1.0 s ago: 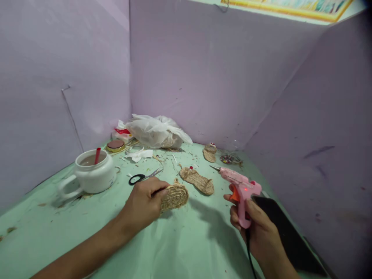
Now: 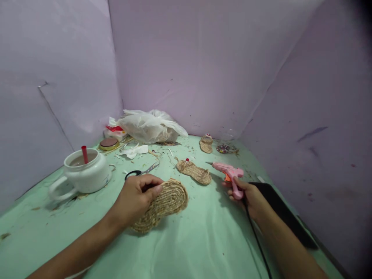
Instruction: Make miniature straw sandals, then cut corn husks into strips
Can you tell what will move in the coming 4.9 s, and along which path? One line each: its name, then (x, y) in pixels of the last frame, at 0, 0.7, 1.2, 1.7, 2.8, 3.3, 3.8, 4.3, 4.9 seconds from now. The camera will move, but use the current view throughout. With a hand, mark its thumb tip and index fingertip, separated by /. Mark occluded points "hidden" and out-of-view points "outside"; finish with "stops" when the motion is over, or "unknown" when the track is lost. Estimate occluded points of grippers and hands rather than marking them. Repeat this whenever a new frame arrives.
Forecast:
pink hot glue gun: (232, 174) (232, 187) stops
miniature straw sandal with red bead: (162, 205) (170, 209) (175, 210) (177, 212) (179, 214) (178, 200) (170, 207) (170, 206) (173, 205)
left hand: (163, 187)/(166, 190) (170, 196)/(175, 189) (172, 200)/(180, 199) (172, 201)/(179, 202) (174, 203)/(183, 205) (165, 194)/(174, 174) (150, 192)/(167, 183) (160, 204)/(151, 212) (160, 193)/(160, 198)
right hand: (230, 178)/(228, 186) (184, 202)/(181, 191) (185, 201)/(181, 198) (187, 203)/(182, 202) (189, 204)/(184, 205) (195, 196)/(193, 192) (183, 268)/(181, 265) (183, 200)/(183, 205) (197, 189)/(197, 190)

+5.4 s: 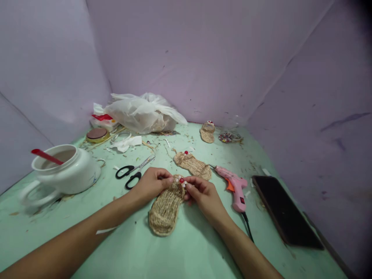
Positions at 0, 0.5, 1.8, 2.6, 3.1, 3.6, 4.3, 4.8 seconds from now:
pink hot glue gun: (235, 184) (235, 184) (235, 184) (235, 184) (235, 184) (236, 186) (219, 221) (213, 222)
left hand: (176, 180)/(173, 184) (172, 177)/(170, 185) (177, 183)/(175, 184) (175, 185)/(171, 190) (174, 186)/(171, 190) (172, 188)/(170, 191) stops
right hand: (183, 184)/(181, 183) (186, 182)/(182, 181) (191, 186)/(186, 184) (184, 186)/(187, 185) unknown

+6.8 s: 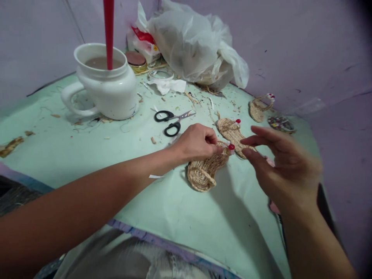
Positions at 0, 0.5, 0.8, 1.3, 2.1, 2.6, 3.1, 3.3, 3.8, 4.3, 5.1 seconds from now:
miniature straw sandal with red bead: (207, 168) (207, 168) (208, 168) (206, 171) (206, 171) (207, 171) (206, 171) (207, 167) (212, 165) (237, 162) (217, 164)
left hand: (224, 149)/(215, 150) (222, 148)/(214, 149) (221, 148)/(214, 149) (218, 147)/(219, 141) (220, 145)/(219, 142) (218, 146)/(217, 145) (219, 146)/(218, 146) (212, 145)/(219, 136) (208, 158)/(197, 161) (227, 162)/(216, 161) (204, 142)/(209, 139)

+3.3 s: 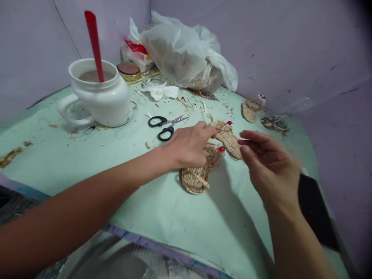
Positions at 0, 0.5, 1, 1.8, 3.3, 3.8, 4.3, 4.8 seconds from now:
pink hot glue gun: (275, 193) (275, 193) (275, 193) (275, 193) (284, 175) (291, 152) (296, 150) (296, 150)
miniature straw sandal with red bead: (200, 169) (204, 167) (226, 163) (210, 166) (214, 151) (214, 151) (215, 151) (227, 148)
miniature straw sandal with red bead: (228, 139) (228, 139) (228, 139) (228, 139) (228, 139) (228, 139) (228, 139) (231, 130)
left hand: (203, 148)/(210, 138) (200, 160)/(189, 164) (216, 163)/(206, 163) (195, 145)/(201, 141) (185, 139)/(190, 138) stops
right hand: (238, 147)/(242, 136) (220, 170)/(219, 164) (243, 165)/(251, 158) (242, 179)/(239, 169) (272, 184)/(285, 195) (285, 161)/(285, 168) (235, 157)/(245, 140) (249, 141)/(240, 144)

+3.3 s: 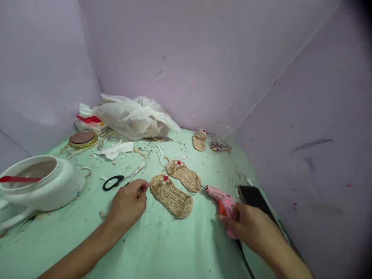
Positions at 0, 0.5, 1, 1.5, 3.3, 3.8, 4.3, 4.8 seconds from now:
pink hot glue gun: (225, 204) (228, 178) (225, 181) stops
miniature straw sandal with red bead: (171, 196) (171, 196) (172, 197) (179, 193) (176, 137) stops
miniature straw sandal with red bead: (184, 176) (184, 176) (184, 176) (183, 171) (192, 140) (189, 138) (190, 135) (190, 139)
right hand: (224, 213)/(235, 221) (228, 186)/(232, 191) (188, 198)/(194, 177) (194, 180)/(191, 183) (195, 144)/(201, 145) (186, 146)/(191, 146) (180, 148)/(182, 148) (177, 201)/(173, 202)

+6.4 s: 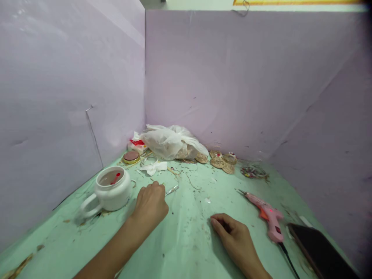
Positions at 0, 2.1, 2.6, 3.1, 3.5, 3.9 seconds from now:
black-handled scissors: (169, 192) hidden hidden (164, 185) (161, 179) (206, 203)

